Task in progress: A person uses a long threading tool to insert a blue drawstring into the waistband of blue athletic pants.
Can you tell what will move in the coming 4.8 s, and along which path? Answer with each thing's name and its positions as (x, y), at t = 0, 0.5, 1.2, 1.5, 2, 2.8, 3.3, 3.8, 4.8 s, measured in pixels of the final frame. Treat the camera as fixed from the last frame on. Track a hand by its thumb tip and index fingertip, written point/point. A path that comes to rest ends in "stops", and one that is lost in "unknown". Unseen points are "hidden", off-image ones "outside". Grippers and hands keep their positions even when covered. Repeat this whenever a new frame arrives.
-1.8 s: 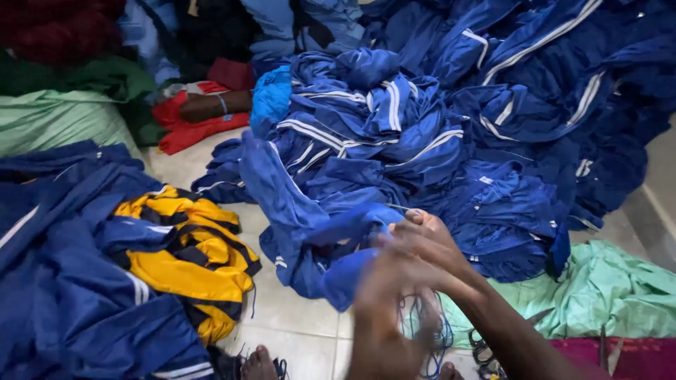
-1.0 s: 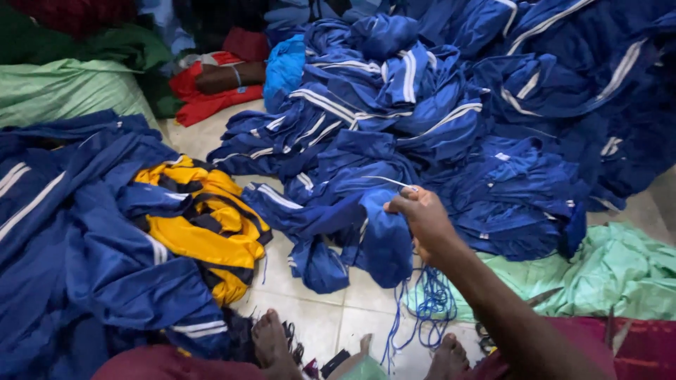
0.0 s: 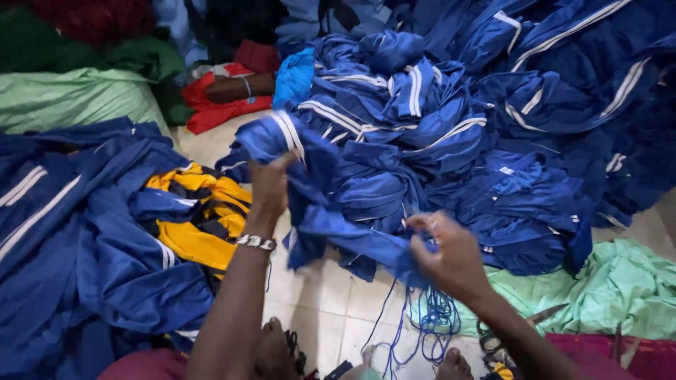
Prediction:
blue athletic pants with white stripes: (333, 206) (325, 195) (339, 243) (345, 254) (359, 268) (382, 265) (372, 276) (367, 304) (348, 303)
long thin threading tool: (471, 154) (509, 139) (372, 179) (373, 186) (382, 184) (405, 173) (417, 172) (400, 183) (394, 224)
blue drawstring: (428, 315) (427, 289) (430, 305) (434, 307) (437, 313) (446, 314) (445, 325) (443, 308) (435, 299)
left hand: (304, 153)/(283, 132) (294, 127)/(278, 120) (314, 219)/(303, 214) (308, 220)/(308, 214) (376, 219)/(381, 219) (346, 233)/(342, 206) (328, 243)/(349, 234) (382, 262)/(399, 249) (359, 248)/(367, 216)
right hand: (415, 242)/(408, 230) (499, 157)/(510, 166) (360, 232)/(391, 211) (365, 226)/(392, 211) (382, 201)/(406, 205) (402, 238)/(430, 208) (413, 222)/(433, 205) (406, 227)/(422, 211) (423, 213)/(442, 257)

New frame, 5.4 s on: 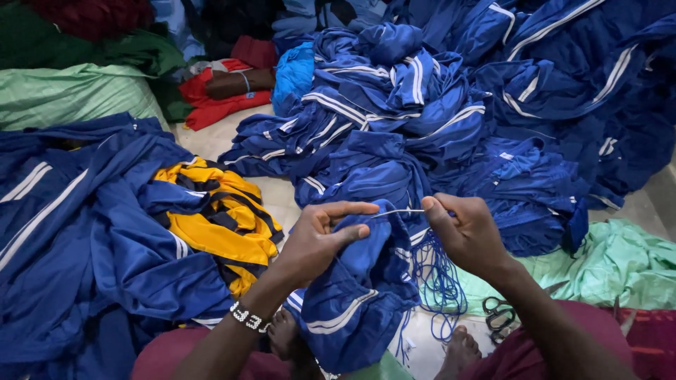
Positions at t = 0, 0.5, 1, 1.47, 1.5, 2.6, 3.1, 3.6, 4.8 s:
blue athletic pants with white stripes: (357, 287) (360, 294) (348, 298) (359, 294) (359, 294) (376, 284) (384, 262) (387, 277) (399, 273)
long thin threading tool: (401, 211) (400, 218) (396, 221) (391, 229) (391, 229) hidden hidden hidden hidden
blue drawstring: (438, 283) (442, 296) (438, 292) (437, 293) (437, 293) (455, 309) (451, 316) (458, 302) (456, 315)
left hand: (369, 233)/(375, 206) (374, 239)/(375, 195) (357, 251)/(370, 236) (360, 251)/(373, 220) (359, 252)/(373, 221) (378, 251)/(384, 231) (332, 229)/(359, 207) (348, 237)/(374, 195) (384, 240)/(390, 239)
right hand: (427, 199)/(447, 236) (416, 208)/(434, 245) (425, 205)/(435, 249) (416, 214)/(433, 252) (416, 214)/(434, 251) (380, 238)/(376, 242) (427, 195)/(419, 206) (398, 218)/(396, 211) (411, 216)/(416, 217)

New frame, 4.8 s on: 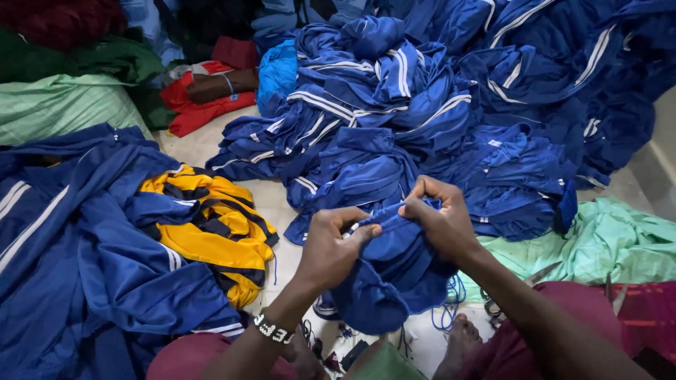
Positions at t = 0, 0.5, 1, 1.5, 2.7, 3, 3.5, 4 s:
blue athletic pants with white stripes: (391, 264) (383, 274) (377, 246) (373, 259) (383, 255) (379, 271) (374, 251) (378, 272)
blue drawstring: (448, 301) (441, 307) (440, 287) (442, 286) (443, 284) (441, 298) (437, 282) (441, 296)
left hand: (374, 232)/(380, 231) (376, 230)/(378, 231) (347, 198)/(337, 228) (351, 219)/(353, 212) (363, 228)/(366, 217) (377, 229)/(380, 219) (343, 234)/(366, 211) (389, 222)/(379, 237)
right hand: (399, 207)/(405, 208) (382, 196)/(384, 223) (431, 179)/(421, 203) (386, 213)/(401, 211) (392, 201)/(395, 191) (365, 212)/(362, 200) (392, 197)/(396, 192) (390, 187)/(379, 210)

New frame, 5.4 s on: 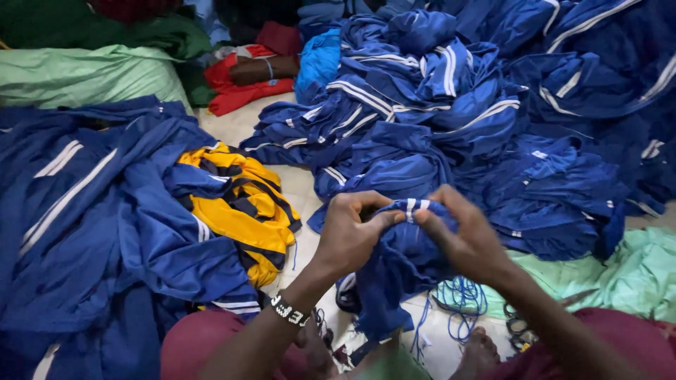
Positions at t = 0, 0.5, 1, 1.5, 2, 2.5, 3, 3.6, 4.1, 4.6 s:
blue athletic pants with white stripes: (396, 259) (400, 243) (400, 274) (401, 243) (409, 285) (407, 253) (407, 266) (422, 284) (407, 253) (420, 257)
blue drawstring: (459, 301) (470, 289) (475, 308) (470, 293) (479, 315) (472, 289) (472, 289) (480, 305) (472, 283) (481, 308)
left hand: (400, 219)/(400, 214) (339, 216)/(371, 199) (404, 223)/(408, 219) (378, 226)/(400, 202) (427, 235)/(413, 251) (386, 221)/(381, 237) (398, 243)/(408, 222) (416, 260)/(398, 286) (408, 222)/(390, 256) (393, 222)/(396, 220)
right hand: (418, 219)/(422, 218) (456, 196)/(451, 189) (398, 225)/(399, 203) (463, 189)/(474, 201) (435, 194)/(430, 233) (483, 187)/(487, 204) (441, 228)/(453, 237) (454, 252)/(448, 238) (469, 237)/(472, 202) (446, 196)/(456, 202)

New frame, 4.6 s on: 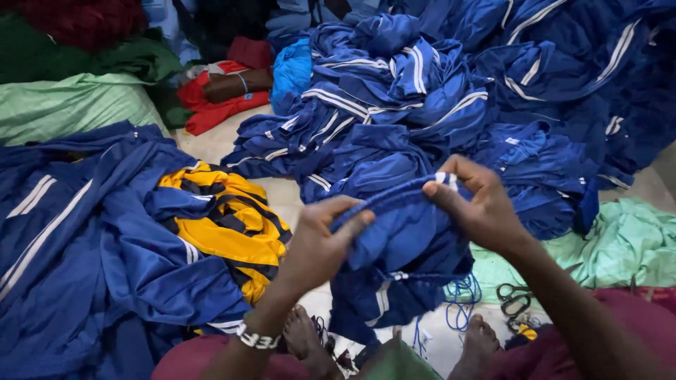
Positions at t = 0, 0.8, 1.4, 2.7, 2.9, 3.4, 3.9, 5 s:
blue athletic pants with white stripes: (399, 253) (392, 264) (396, 263) (385, 282) (407, 255) (386, 260) (372, 247) (396, 279)
blue drawstring: (461, 298) (459, 296) (461, 291) (455, 309) (460, 283) (458, 288) (452, 280) (454, 320)
left hand: (369, 221)/(372, 220) (380, 237)/(390, 236) (384, 230)/(387, 224) (390, 233)/(382, 249) (393, 218)/(378, 252) (360, 221)/(344, 251) (315, 210)/(329, 223) (389, 238)/(389, 238)
right hand: (420, 192)/(430, 196) (406, 202)/(412, 206) (407, 219)/(412, 208) (394, 197)/(389, 225) (468, 162)/(412, 218) (420, 257)/(428, 234) (481, 217)/(490, 214) (408, 231)/(410, 231)

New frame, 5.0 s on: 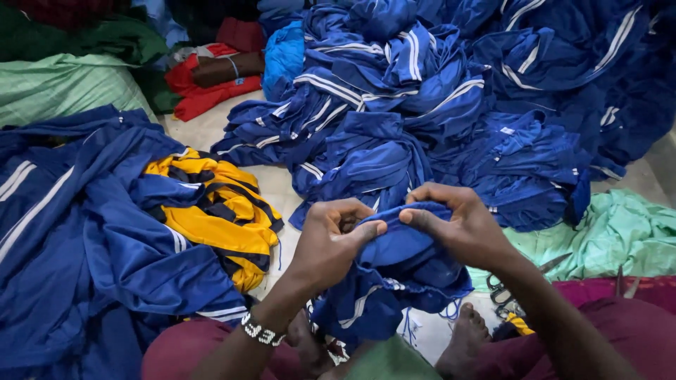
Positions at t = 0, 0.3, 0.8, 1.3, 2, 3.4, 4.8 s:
blue athletic pants with white stripes: (391, 269) (399, 264) (392, 266) (382, 277) (395, 266) (401, 259) (402, 279)
blue drawstring: (449, 309) (449, 310) (450, 304) (452, 304) (458, 293) (460, 288) (459, 277)
left hand: (384, 227)/(384, 227) (384, 224)/(382, 224) (376, 224)/(376, 222) (383, 235)/(386, 236) (378, 232)/(386, 233) (367, 245)/(387, 230) (380, 251)/(378, 266)
right hand: (403, 220)/(405, 220) (420, 207)/(421, 207) (409, 217)/(406, 217) (376, 234)/(374, 201) (411, 208)/(413, 205) (412, 207)/(421, 219) (433, 248)/(443, 236)

